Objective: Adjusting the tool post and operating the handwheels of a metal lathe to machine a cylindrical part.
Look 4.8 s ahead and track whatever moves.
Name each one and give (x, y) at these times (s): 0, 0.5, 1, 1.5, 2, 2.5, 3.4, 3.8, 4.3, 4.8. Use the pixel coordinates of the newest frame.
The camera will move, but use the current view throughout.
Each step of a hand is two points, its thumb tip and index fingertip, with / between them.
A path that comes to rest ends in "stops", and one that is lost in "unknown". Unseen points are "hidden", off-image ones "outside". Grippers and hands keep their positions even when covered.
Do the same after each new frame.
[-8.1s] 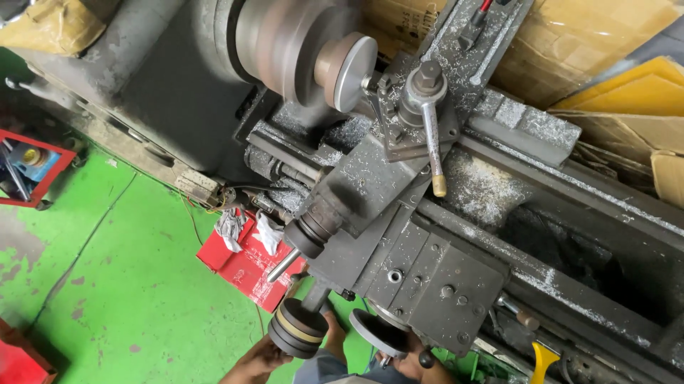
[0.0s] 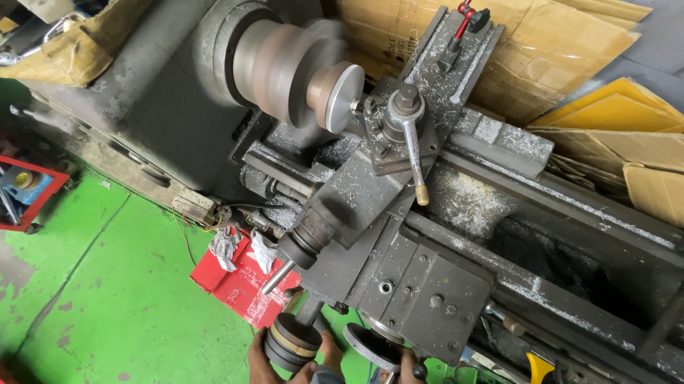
left hand: (313, 371)/(265, 329) (317, 360)/(264, 333) (316, 360)/(263, 334) (259, 324)/(270, 322) (316, 369)/(270, 327) (309, 371)/(284, 330) (311, 370)/(279, 330) (305, 373)/(277, 327) (309, 370)/(281, 330) (314, 372)/(274, 330)

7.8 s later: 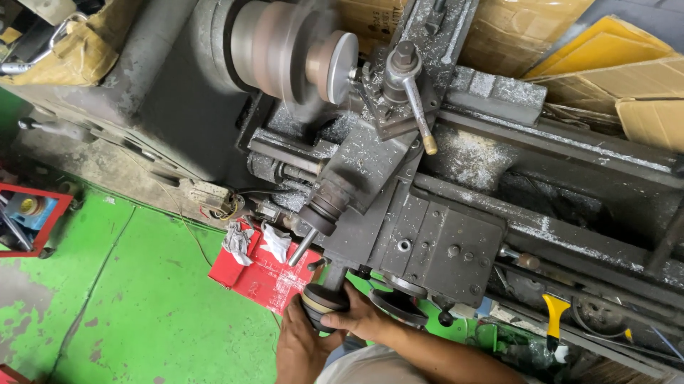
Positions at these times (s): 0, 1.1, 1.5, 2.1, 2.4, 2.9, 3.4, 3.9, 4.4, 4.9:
right hand: (324, 318)/(322, 283) (328, 315)/(324, 288) (330, 317)/(325, 286) (325, 314)/(325, 286) (328, 314)/(324, 288) (328, 315)/(323, 288) (324, 314)/(324, 285) (331, 317)/(328, 286) (377, 330)/(362, 309) (419, 339)/(414, 340)

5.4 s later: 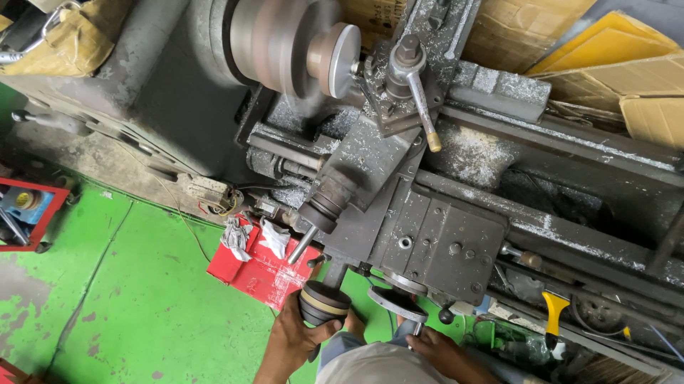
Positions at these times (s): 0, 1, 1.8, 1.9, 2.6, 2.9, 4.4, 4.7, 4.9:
black cross-feed handwheel with brass ring: (324, 304) (323, 304) (323, 306) (323, 305) (321, 308) (350, 322) stops
silver-rimmed carriage handwheel: (398, 304) (397, 304) (399, 304) (399, 304) (397, 307) (407, 315) (407, 315) hidden hidden
left hand: (339, 323)/(309, 293) (338, 323)/(310, 294) (337, 323)/(312, 295) (338, 323)/(312, 295) (292, 313)/(295, 295) (258, 313)/(276, 315) (297, 345)/(302, 368) (291, 306)/(296, 326) (270, 285)/(273, 287)
right hand: (407, 336)/(410, 347) (410, 338)/(405, 331) (412, 330)/(411, 339) (411, 330)/(412, 341) (411, 336)/(406, 328) (373, 317)/(359, 319) (522, 379)/(505, 366) outside outside/(342, 383)

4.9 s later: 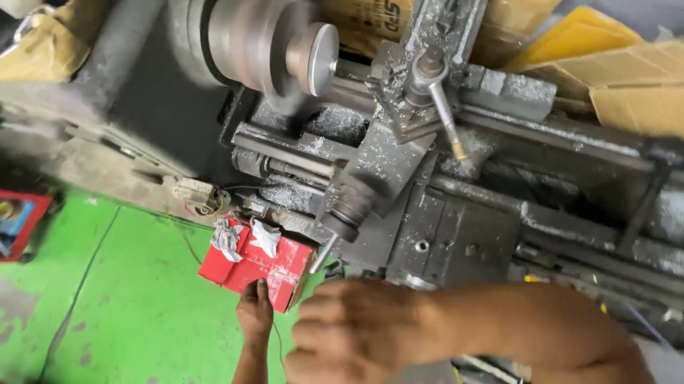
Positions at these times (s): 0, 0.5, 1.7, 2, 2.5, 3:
silver-rimmed carriage handwheel: hidden hidden (411, 305) (411, 306) (426, 314) (439, 315)
left hand: (260, 281)/(263, 284) (287, 200)/(284, 209) (325, 173)/(327, 159) (299, 234)/(312, 246) (321, 207)/(329, 214) (394, 96)/(402, 85)
right hand: (294, 373)/(323, 362) (240, 310)/(286, 310) (423, 318)/(424, 334) (382, 299)/(388, 311) (408, 337)/(409, 336) (429, 339)/(426, 354)

